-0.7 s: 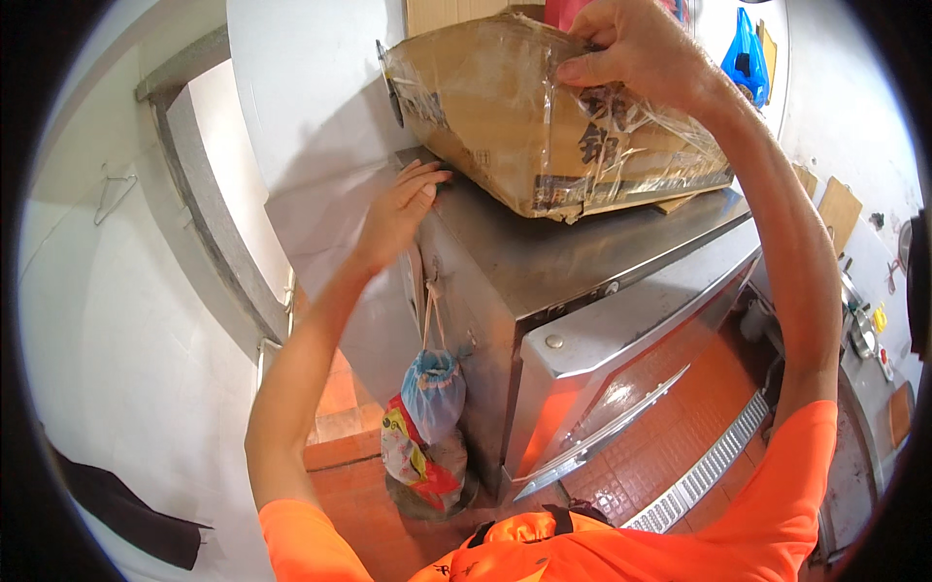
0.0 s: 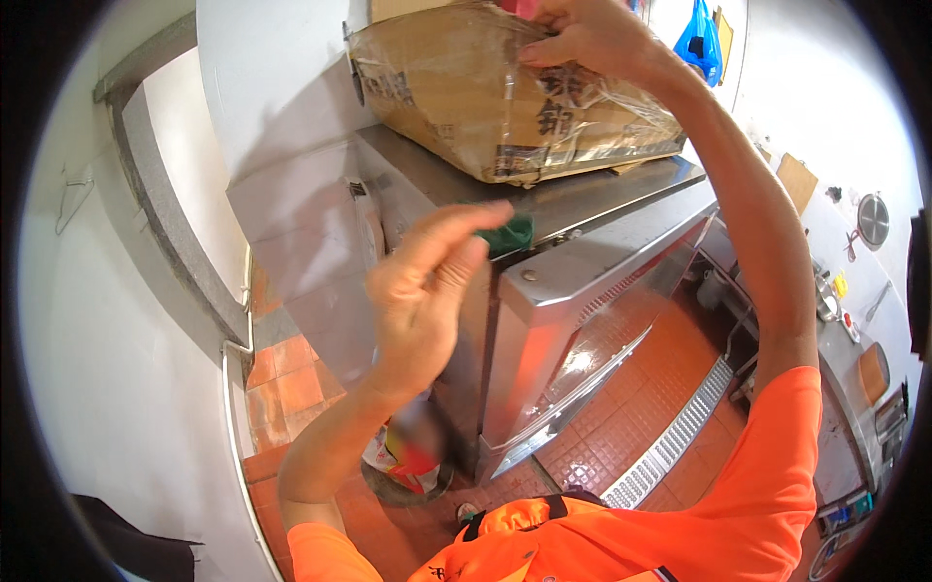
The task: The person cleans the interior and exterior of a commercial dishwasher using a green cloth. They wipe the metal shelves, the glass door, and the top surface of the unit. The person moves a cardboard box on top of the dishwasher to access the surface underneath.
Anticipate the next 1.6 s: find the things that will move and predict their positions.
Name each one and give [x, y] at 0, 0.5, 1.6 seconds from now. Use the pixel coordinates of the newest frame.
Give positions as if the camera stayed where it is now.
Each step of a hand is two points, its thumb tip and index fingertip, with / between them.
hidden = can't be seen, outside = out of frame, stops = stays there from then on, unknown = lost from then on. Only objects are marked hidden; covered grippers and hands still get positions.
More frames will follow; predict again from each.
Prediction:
taped brown cardboard box: [510, 95] [685, 142] [685, 142]
green cloth: [507, 234] [529, 259] [694, 177]
left hand: [484, 238]/[496, 212] [523, 291]/[537, 260] [513, 318]/[484, 267]
right hand: [530, 60]/[544, 42] [732, 114]/[732, 90] [695, 201]/[691, 183]

